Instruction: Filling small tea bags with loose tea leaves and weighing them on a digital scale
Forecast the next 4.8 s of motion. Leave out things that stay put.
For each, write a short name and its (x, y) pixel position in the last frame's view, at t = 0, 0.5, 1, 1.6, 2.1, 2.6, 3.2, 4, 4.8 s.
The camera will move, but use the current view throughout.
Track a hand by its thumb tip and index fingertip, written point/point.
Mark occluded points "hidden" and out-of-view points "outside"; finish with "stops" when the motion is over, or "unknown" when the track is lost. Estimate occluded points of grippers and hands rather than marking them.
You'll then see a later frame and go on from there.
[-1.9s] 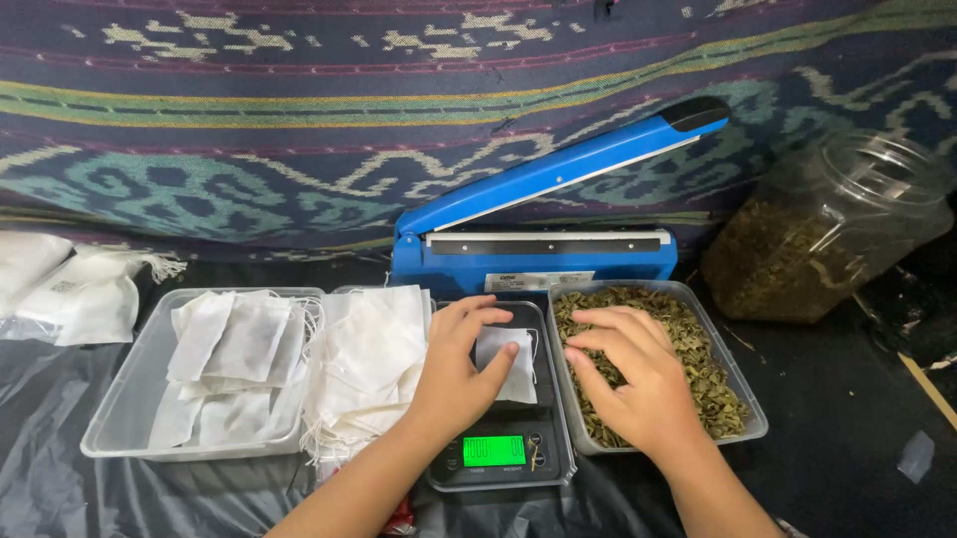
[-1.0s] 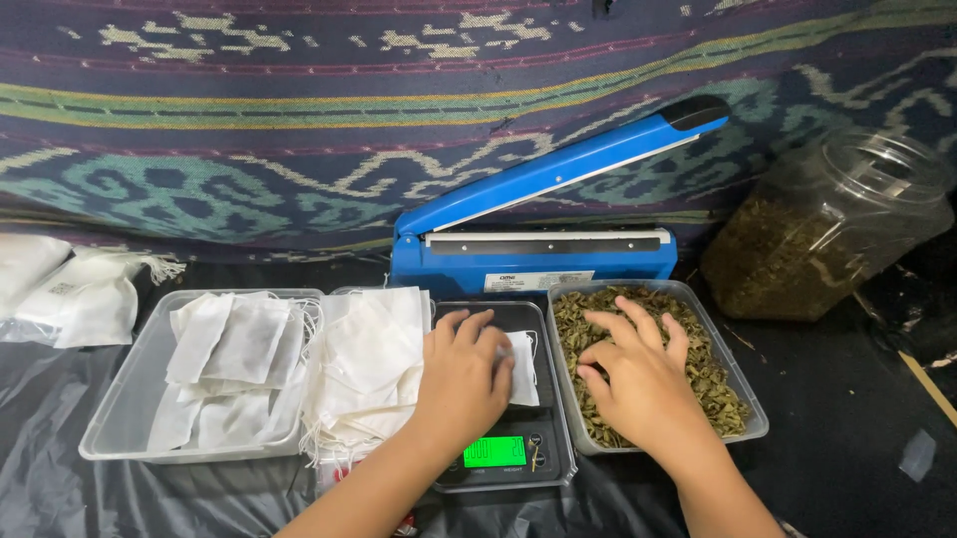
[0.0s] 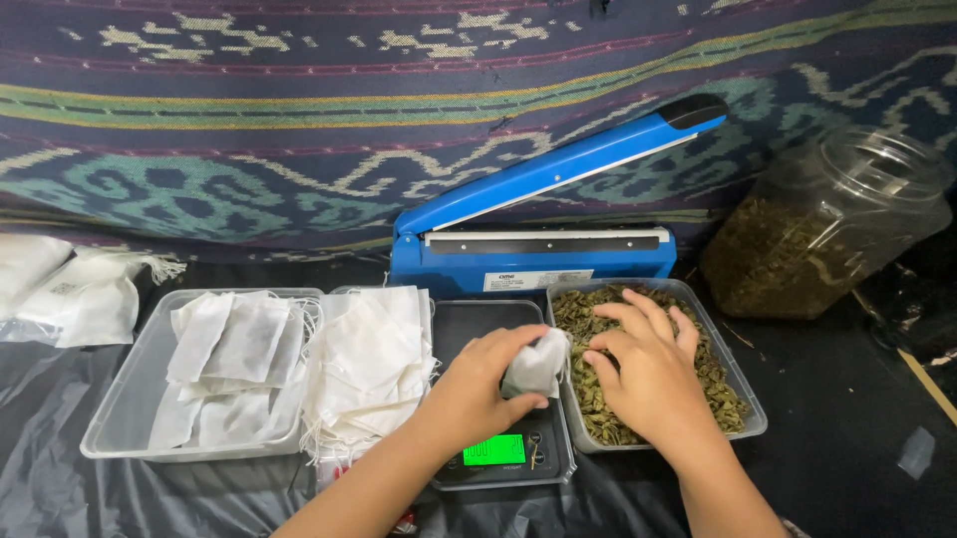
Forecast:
left hand: (543, 407)/(545, 333) (529, 394)/(543, 334) (542, 392)/(552, 365) (550, 392)/(547, 369) (550, 395)/(550, 368) (551, 400)/(554, 369) (547, 377)/(542, 376) (558, 407)/(534, 379) (542, 398)/(548, 383)
right hand: (592, 357)/(592, 360) (609, 330)/(609, 325) (585, 351)/(584, 343) (566, 361)/(564, 355) (565, 369)/(556, 356) (562, 383)/(560, 343) (591, 368)/(591, 352) (606, 342)/(603, 347) (562, 375)/(554, 372)

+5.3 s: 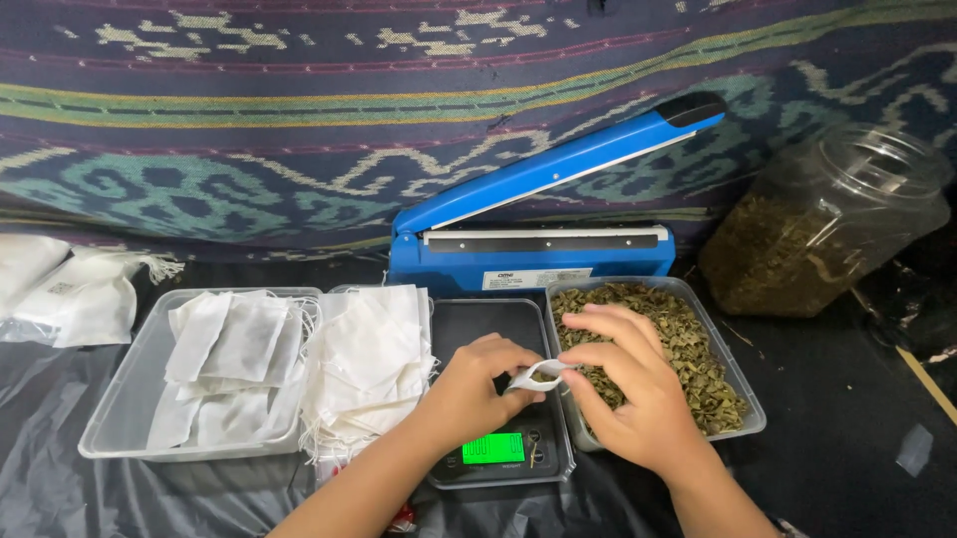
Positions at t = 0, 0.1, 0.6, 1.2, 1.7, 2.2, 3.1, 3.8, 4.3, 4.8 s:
white drawstring tea bag: (535, 378) (534, 380) (534, 352) (543, 373) (533, 376) (537, 375) (519, 378) (519, 378) (519, 378) (533, 347)
left hand: (541, 398)/(548, 372) (543, 397)/(548, 374) (537, 374)/(537, 360) (538, 385)/(551, 362) (541, 387)/(552, 369) (544, 390)/(551, 368) (513, 353)/(520, 346) (504, 343)/(515, 337) (496, 348)/(485, 336) (519, 345)/(516, 337)
right hand: (568, 371)/(563, 361) (566, 380)/(547, 370) (580, 373)/(581, 368) (594, 358)/(590, 363) (568, 376)/(558, 376) (574, 367)/(556, 357) (570, 360)/(568, 338) (594, 356)/(597, 355) (593, 363)/(598, 358) (588, 367)/(604, 347)

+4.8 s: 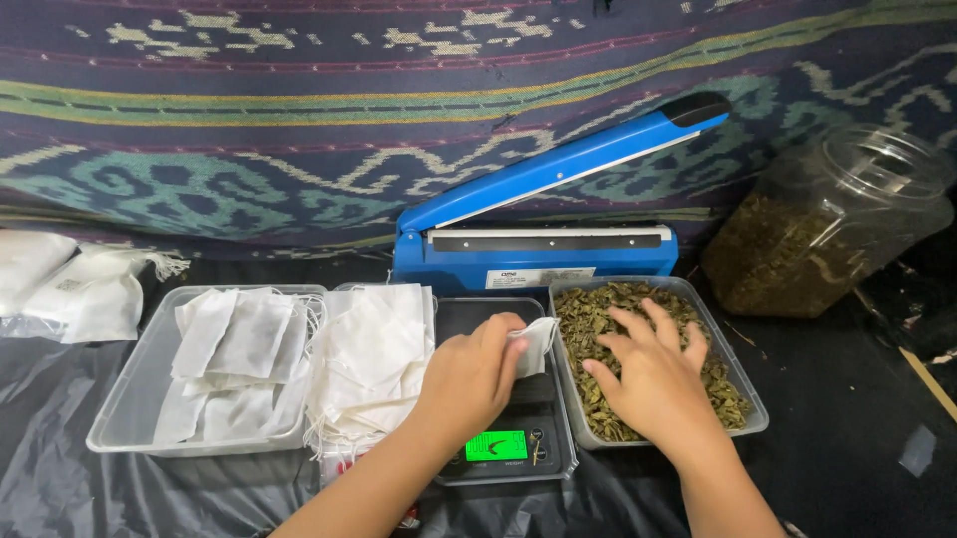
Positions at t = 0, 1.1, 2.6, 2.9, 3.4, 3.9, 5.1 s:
white drawstring tea bag: (532, 345) (537, 372) (532, 358) (534, 366) (529, 367) (522, 371) (270, 321)
left hand: (519, 343)/(516, 335) (527, 379)/(540, 362) (531, 372)/(539, 347) (533, 383)/(544, 353) (536, 359)/(546, 351) (523, 347)/(528, 348) (247, 275)/(232, 251)
right hand: (588, 365)/(603, 345) (581, 366)/(579, 360) (553, 382)/(561, 366) (546, 384)/(542, 356) (569, 360)/(551, 351) (575, 362)/(564, 364) (597, 338)/(597, 330)

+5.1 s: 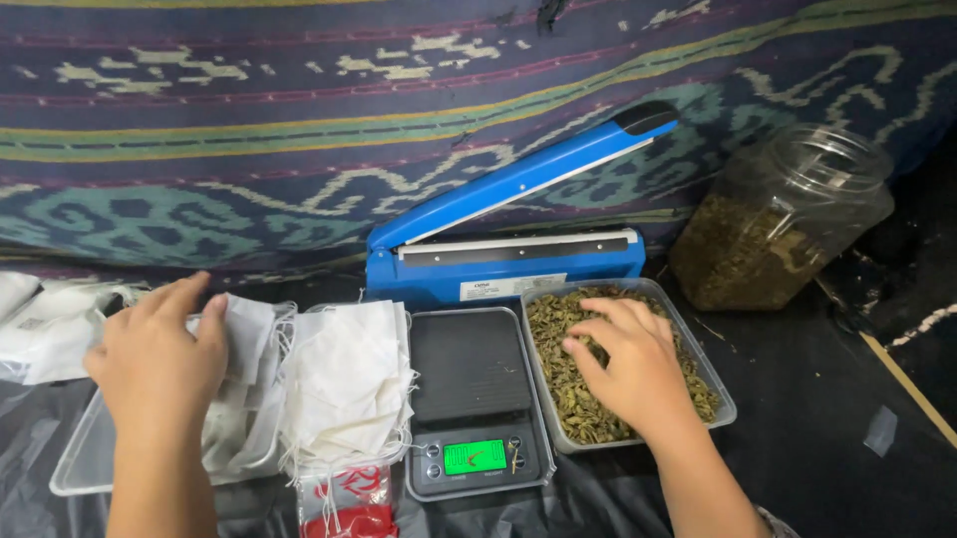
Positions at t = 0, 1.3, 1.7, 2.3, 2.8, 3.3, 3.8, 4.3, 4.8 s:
white drawstring tea bag: (359, 344) (369, 349) (464, 367) (525, 370) (525, 367) (525, 377) (521, 365) (522, 370) (522, 383)
left hand: (219, 302)/(203, 279) (326, 356)/(329, 346) (441, 337)/(451, 341) (511, 367)/(519, 359) (530, 394)/(512, 375) (523, 382)/(508, 380) (520, 375)/(510, 369) (520, 380)/(512, 377) (528, 387)/(522, 388)
right hand: (571, 345)/(572, 336) (575, 350)/(576, 340) (554, 348)/(550, 338) (544, 354)/(536, 344) (535, 385)/(540, 384) (547, 368)/(546, 364) (574, 343)/(569, 335) (586, 353)/(584, 364) (550, 373)/(545, 368)

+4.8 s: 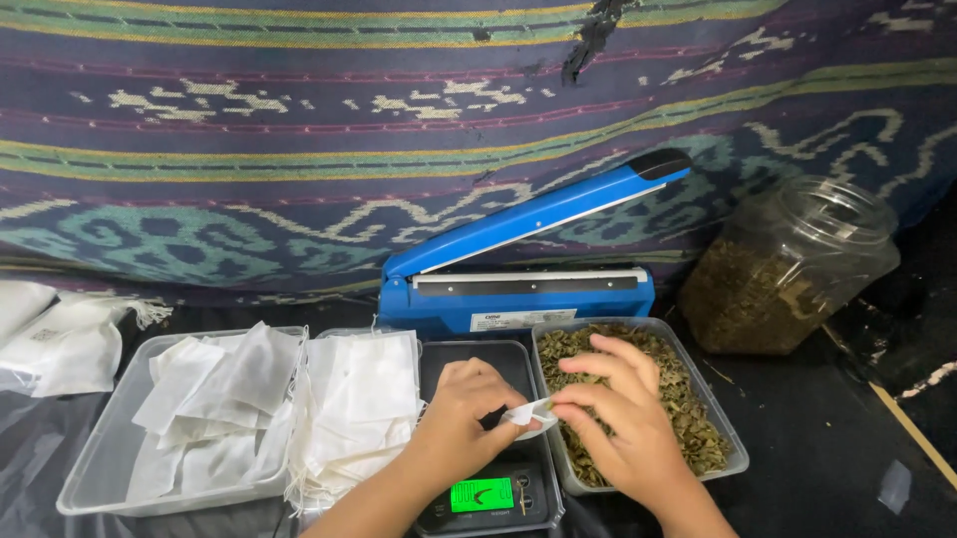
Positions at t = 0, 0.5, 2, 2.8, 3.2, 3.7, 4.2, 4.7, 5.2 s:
left hand: (538, 422)/(531, 422) (535, 419)/(534, 424) (536, 421)/(530, 414) (527, 420)/(529, 414) (531, 417)/(533, 410) (530, 425)/(544, 402) (526, 419)/(535, 403) (520, 412)/(527, 400) (527, 416)/(535, 401)
right hand: (561, 408)/(556, 402) (566, 407)/(553, 390) (562, 413)/(567, 404) (536, 443)/(537, 391) (538, 437)/(536, 416) (536, 430)/(541, 402) (571, 414)/(549, 395) (586, 398)/(589, 406) (605, 369)/(599, 370)

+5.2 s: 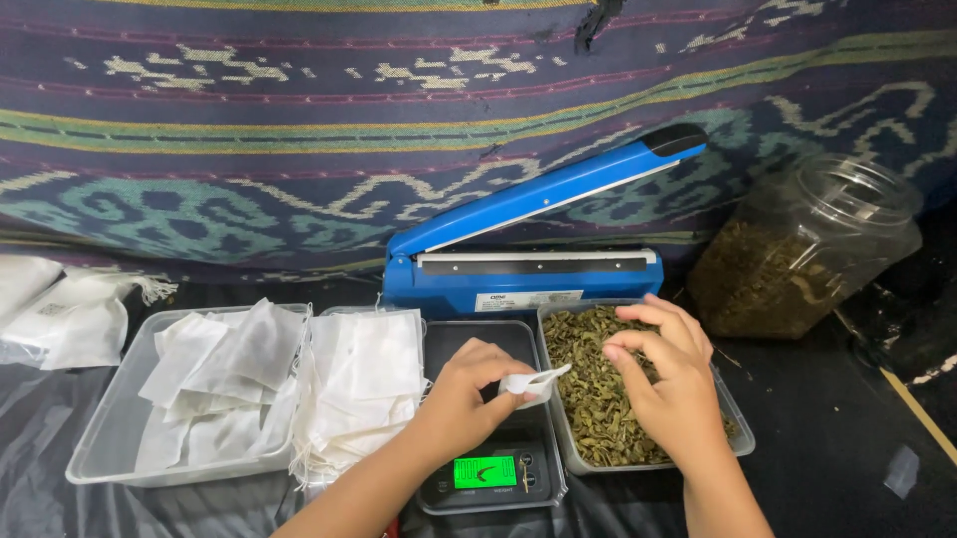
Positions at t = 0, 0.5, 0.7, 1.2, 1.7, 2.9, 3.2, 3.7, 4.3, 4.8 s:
left hand: (532, 395)/(540, 381) (528, 393)/(546, 383) (529, 389)/(545, 385) (526, 395)/(540, 391) (528, 399)/(541, 397) (499, 387)/(535, 378) (491, 383)/(520, 373) (510, 376)/(519, 368) (522, 391)/(527, 381) (518, 390)/(527, 384)
right hand: (612, 349)/(606, 350) (576, 394)/(567, 387) (579, 390)/(570, 385) (568, 408)/(566, 405) (543, 408)/(541, 405) (592, 371)/(589, 355) (590, 382)/(588, 393) (596, 345)/(595, 346) (563, 374)/(553, 374) (558, 387)/(546, 379)

